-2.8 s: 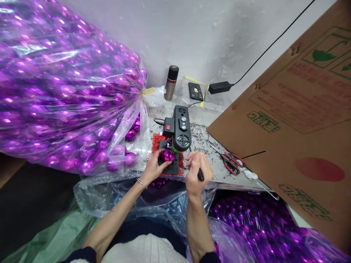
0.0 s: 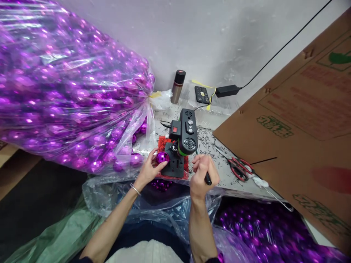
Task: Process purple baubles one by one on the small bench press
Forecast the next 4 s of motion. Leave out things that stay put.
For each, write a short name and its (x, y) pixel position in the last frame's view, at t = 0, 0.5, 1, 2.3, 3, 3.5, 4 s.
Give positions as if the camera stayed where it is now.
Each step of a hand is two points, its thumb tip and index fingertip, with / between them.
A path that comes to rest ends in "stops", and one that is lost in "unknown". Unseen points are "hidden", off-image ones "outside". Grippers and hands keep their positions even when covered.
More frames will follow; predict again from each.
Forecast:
shiny purple bauble: (162, 158) (175, 159) (177, 160) hidden hidden hidden hidden
shiny purple bauble: hidden hidden hidden hidden (149, 134) (140, 147) (140, 147)
press lever with black handle: (207, 177) (204, 181) (195, 184) (200, 182) (199, 183) (207, 178) (205, 180)
left hand: (166, 161)/(161, 150) (177, 166)/(174, 154) (179, 167)/(175, 154) (143, 131)/(148, 123) (152, 137)/(149, 127) (172, 165)/(167, 151) (176, 168)/(174, 154)
right hand: (204, 158)/(193, 170) (202, 162)/(190, 172) (195, 173)/(184, 176) (199, 166)/(188, 176) (199, 167)/(188, 176) (204, 159)/(193, 170) (203, 160)/(192, 170)

